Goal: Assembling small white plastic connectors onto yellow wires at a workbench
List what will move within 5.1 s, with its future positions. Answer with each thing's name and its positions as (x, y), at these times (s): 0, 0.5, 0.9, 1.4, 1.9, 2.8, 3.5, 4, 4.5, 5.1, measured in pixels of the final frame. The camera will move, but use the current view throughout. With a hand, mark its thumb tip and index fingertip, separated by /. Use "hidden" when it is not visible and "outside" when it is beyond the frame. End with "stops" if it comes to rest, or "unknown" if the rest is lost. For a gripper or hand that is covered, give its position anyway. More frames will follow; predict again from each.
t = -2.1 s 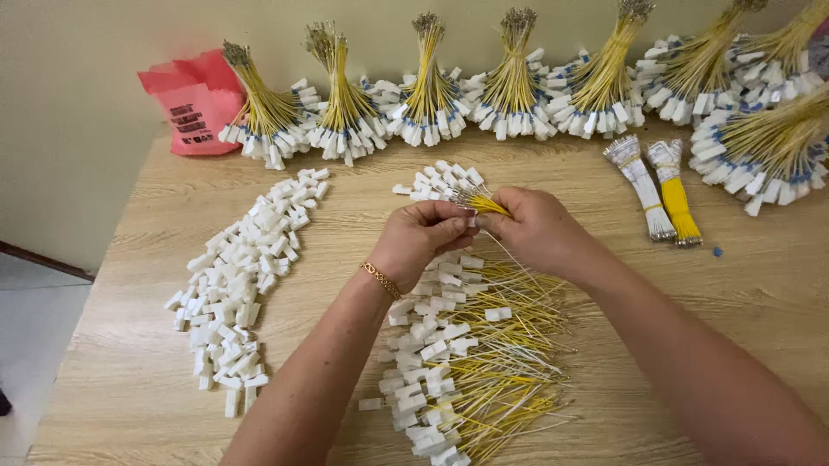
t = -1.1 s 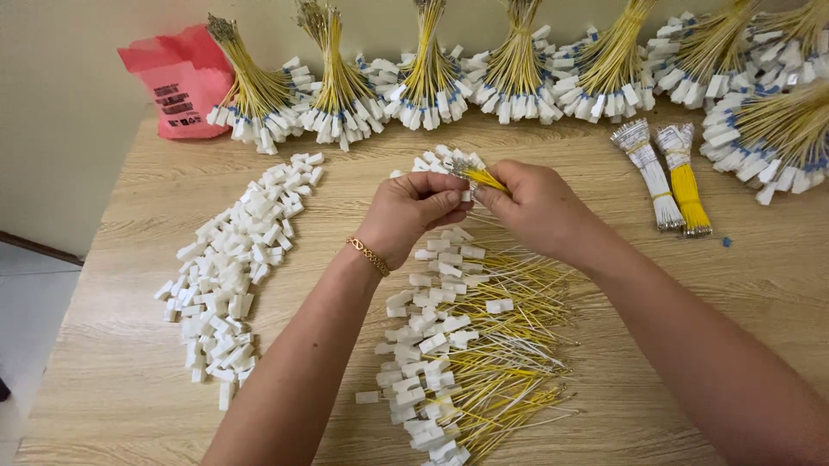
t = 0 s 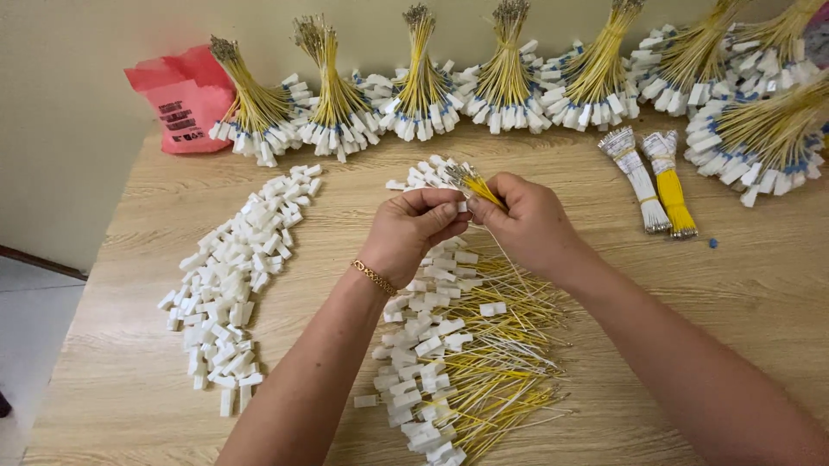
bunch of yellow wires with metal terminals: (482, 189) (590, 91) (497, 170) (493, 178) (491, 186) (499, 184) (505, 182) (505, 188) (500, 193) (491, 196)
white connector with white wire: (462, 206) (463, 245) hidden hidden hidden hidden hidden hidden hidden hidden
white connector with white wire: hidden hidden (447, 197) (461, 188) (465, 197) (467, 193) (461, 190) (457, 199) (461, 203) (471, 208)
left hand: (457, 207)/(459, 197) (458, 255)/(466, 246) (454, 221)/(455, 211) (459, 195)/(461, 179) (468, 195)/(464, 196) (464, 192)/(465, 197) (460, 188)/(461, 187) (448, 195)/(456, 184) (453, 206)/(458, 185) (466, 209)/(467, 195)
right hand: (474, 204)/(478, 208) (575, 95)/(563, 115) (487, 179)/(490, 188) (487, 193)/(492, 198) (481, 203)/(489, 206) (479, 198)/(494, 206) (487, 200)/(491, 202) (487, 202)/(498, 206) (486, 216)/(494, 219) (480, 217)/(503, 219)

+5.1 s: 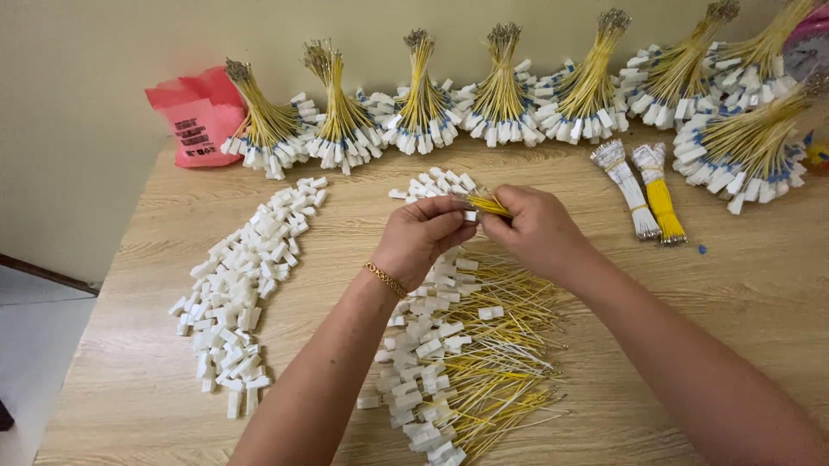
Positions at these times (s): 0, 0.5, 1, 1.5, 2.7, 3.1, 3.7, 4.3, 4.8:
bunch of yellow wires with metal terminals: (488, 205) (575, 124) (507, 177) (484, 195) (496, 199) (494, 202) (501, 207) (492, 213) (487, 209)
white connector with white wire: (470, 216) (452, 246) (441, 241) (441, 241) hidden hidden hidden hidden hidden
white connector with white wire: hidden hidden (424, 208) (436, 202) (459, 215) (461, 215) (453, 216) (460, 223) (461, 219)
left hand: (465, 217)/(466, 204) (436, 258)/(449, 244) (424, 225)/(426, 212) (428, 211)/(436, 196) (459, 214)/(459, 216) (457, 212)/(460, 216) (443, 214)/(450, 206) (448, 215)/(454, 211) (449, 211)/(455, 207)
right hand: (478, 225)/(500, 226) (557, 125)/(550, 146) (501, 180)/(509, 199) (473, 199)/(478, 214) (480, 208)/(488, 227) (473, 213)/(485, 227) (486, 222)/(485, 221) (479, 232)/(479, 223) (475, 224)/(490, 233)

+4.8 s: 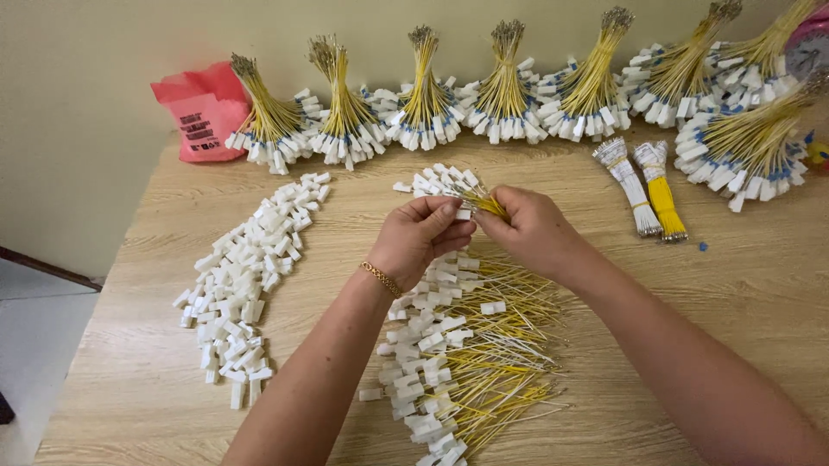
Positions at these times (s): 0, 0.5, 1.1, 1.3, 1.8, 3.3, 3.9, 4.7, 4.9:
bunch of yellow wires with metal terminals: (490, 205) (553, 140) (493, 185) (484, 196) (483, 218) (502, 191) (501, 202) (498, 202) (505, 197)
white connector with white wire: (464, 214) (449, 237) (443, 232) (443, 232) (443, 232) hidden hidden hidden hidden
white connector with white wire: hidden hidden (408, 218) (414, 202) (381, 177) (456, 209) stops
left hand: (452, 206)/(458, 202) (443, 247)/(446, 240) (409, 226)/(408, 214) (416, 214)/(416, 194) (383, 181)/(379, 167) (446, 201)/(452, 196) (442, 197)/(450, 195) (444, 189)/(450, 211) (440, 188)/(450, 207)
right hand: (478, 219)/(493, 228) (535, 143)/(532, 166) (487, 186)/(489, 203) (480, 201)/(483, 210) (480, 242)/(484, 241) (483, 207)/(493, 212) (485, 220)/(488, 224) (482, 219)/(494, 222) (494, 214)/(498, 219)

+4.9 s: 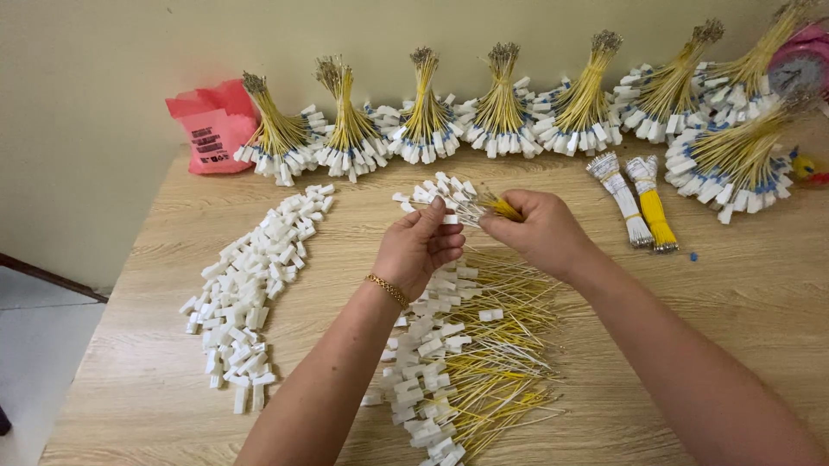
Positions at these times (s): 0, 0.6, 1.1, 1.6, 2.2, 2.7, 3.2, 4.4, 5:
bunch of yellow wires with metal terminals: (503, 207) (493, 218) (495, 218) (490, 219) (541, 163) (495, 203) (483, 211) (490, 216) (492, 219)
white connector with white wire: (451, 219) (459, 225) (467, 224) (468, 226) (442, 246) (442, 246) (442, 246) hidden hidden
white connector with white wire: hidden hidden hidden hidden (408, 211) (410, 213) (452, 219) (455, 232) (456, 227)
left hand: (440, 198)/(450, 217) (452, 201)/(454, 223) (464, 205)/(458, 220) (463, 214)/(457, 223) (408, 221)/(410, 209) (412, 218)/(410, 213) (446, 225)/(452, 214) (450, 221)/(459, 224) (447, 221)/(453, 210)
right hand: (492, 224)/(496, 228) (485, 235)/(493, 237) (489, 235)/(492, 234) (486, 231)/(484, 230) (537, 169)/(534, 190) (487, 216)/(486, 214) (477, 225)/(475, 224) (487, 228)/(486, 225) (487, 237)/(490, 236)

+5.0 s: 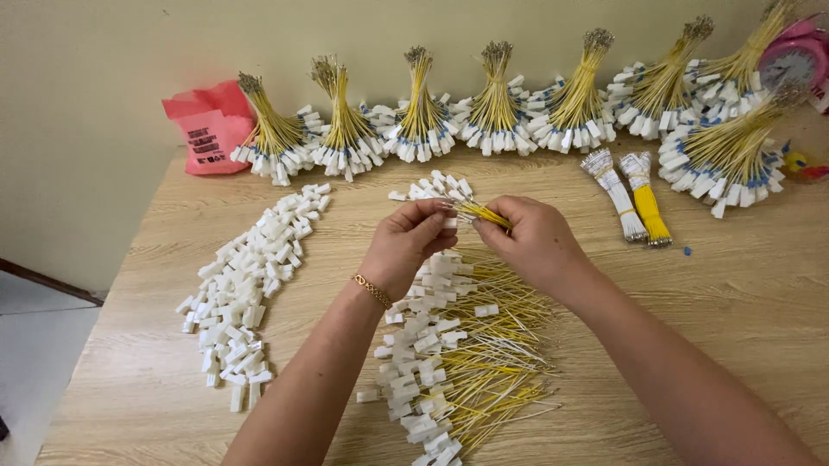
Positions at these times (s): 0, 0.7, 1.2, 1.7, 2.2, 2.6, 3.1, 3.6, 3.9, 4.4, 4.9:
bunch of yellow wires with metal terminals: (486, 214) (488, 218) (486, 218) (484, 225) (554, 157) (494, 197) (476, 210) (490, 202) (486, 212) stops
white connector with white wire: (451, 223) (459, 228) (462, 229) (466, 237) (440, 241) (437, 245) hidden hidden hidden hidden hidden
white connector with white wire: hidden hidden hidden hidden hidden (428, 210) (453, 219) stops
left hand: (442, 216)/(448, 206) (451, 230)/(455, 220) (454, 228)/(456, 218) (460, 236)/(459, 228) (434, 241)/(443, 230) (428, 222)/(430, 208) (452, 227)/(453, 213) (460, 227)/(458, 222) (460, 226)/(458, 220) (445, 223)/(453, 210) (444, 220)/(452, 211)
right hand: (480, 230)/(484, 230) (485, 231)/(483, 225) (480, 236)/(480, 235) (481, 242)/(486, 244) (538, 156)/(534, 179) (482, 205)/(492, 219) (468, 221)/(472, 224) (481, 206)/(479, 221) (474, 231)/(477, 231) (478, 230)/(484, 229) (479, 228)/(484, 225)

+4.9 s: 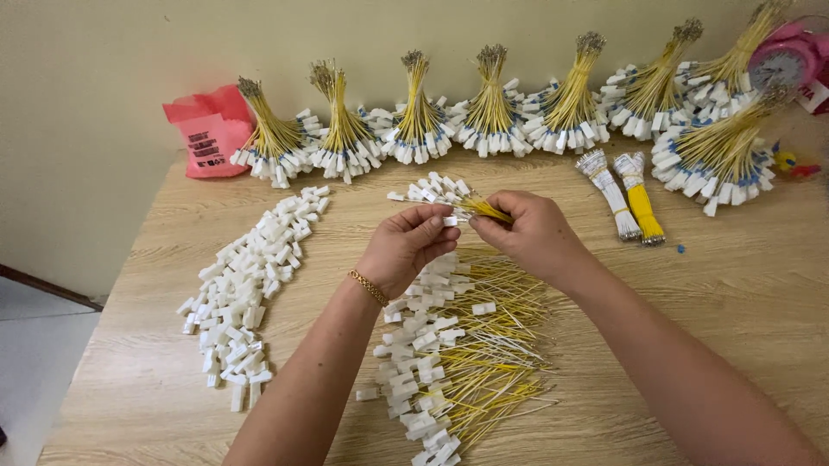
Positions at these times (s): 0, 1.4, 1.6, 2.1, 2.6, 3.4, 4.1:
bunch of yellow wires with metal terminals: (486, 208) (475, 213) (514, 179) (508, 171) (480, 207) (478, 207) (484, 214)
white connector with white wire: (451, 221) (460, 227) (453, 239) (435, 245) (435, 245) hidden hidden
white connector with white wire: hidden hidden hidden (416, 211) (442, 218) (455, 224) (454, 224)
left hand: (441, 219)/(449, 210) (452, 224)/(454, 219) (451, 243)/(453, 232) (425, 218)/(424, 205) (440, 228)/(439, 216) (455, 223)/(454, 224) (451, 225)/(454, 219)
right hand: (475, 226)/(480, 223) (475, 227)/(481, 233) (501, 186)/(498, 207) (505, 176)/(502, 195) (477, 215)/(479, 229) (473, 215)/(471, 223) (471, 234)/(475, 234)

